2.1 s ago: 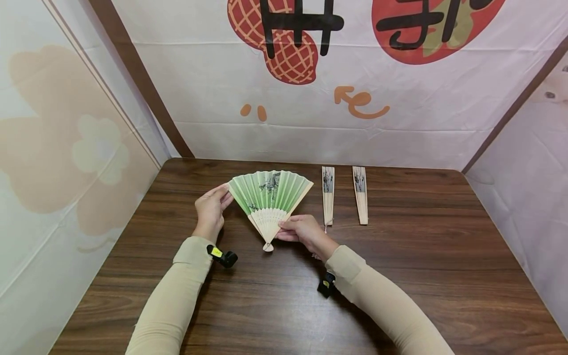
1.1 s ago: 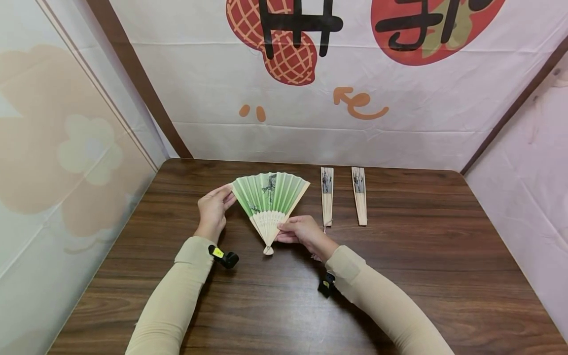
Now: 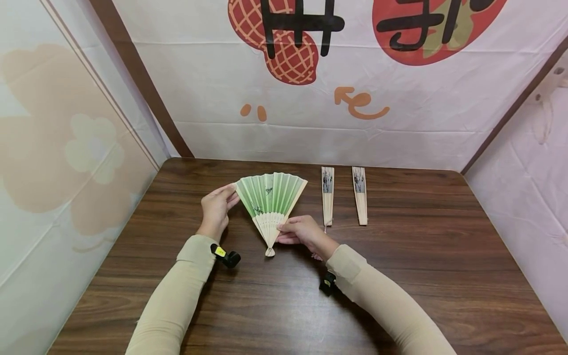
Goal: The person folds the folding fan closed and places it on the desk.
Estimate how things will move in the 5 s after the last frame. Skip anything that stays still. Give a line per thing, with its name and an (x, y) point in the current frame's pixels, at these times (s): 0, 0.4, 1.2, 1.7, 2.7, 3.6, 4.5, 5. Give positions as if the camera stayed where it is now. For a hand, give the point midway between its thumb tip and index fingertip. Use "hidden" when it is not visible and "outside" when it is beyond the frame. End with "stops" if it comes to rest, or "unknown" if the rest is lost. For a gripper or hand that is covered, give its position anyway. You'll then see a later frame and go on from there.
left hand: (224, 185) (223, 185) (225, 186) (226, 184) (229, 182) (233, 181) stops

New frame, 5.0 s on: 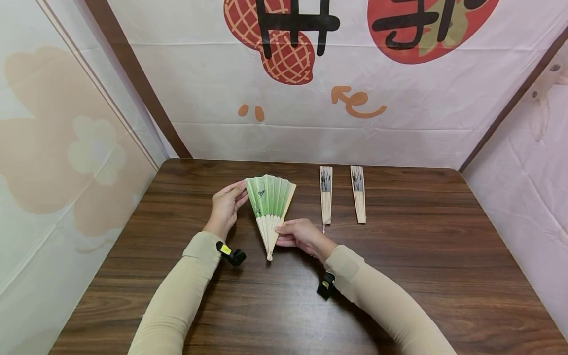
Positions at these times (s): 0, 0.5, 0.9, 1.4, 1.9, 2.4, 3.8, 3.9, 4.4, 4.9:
left hand: (234, 182) (235, 182) (236, 183) (239, 183) (241, 184) (243, 184) (251, 188) stops

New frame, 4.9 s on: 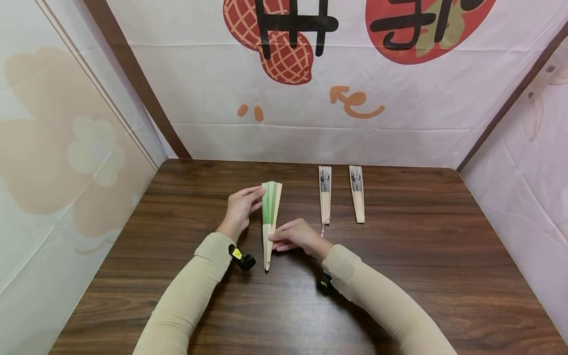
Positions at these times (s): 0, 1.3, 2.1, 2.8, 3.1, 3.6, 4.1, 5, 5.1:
green folding fan: (270, 224) (271, 225) (271, 224) (272, 218) (276, 213) (284, 196) stops
left hand: (253, 188) (256, 189) (255, 188) (253, 183) (258, 185) (268, 191) (269, 193) (271, 200) (271, 200)
right hand: (258, 238) (259, 239) (261, 238) (265, 242) (266, 236) (272, 219) (272, 211) stops

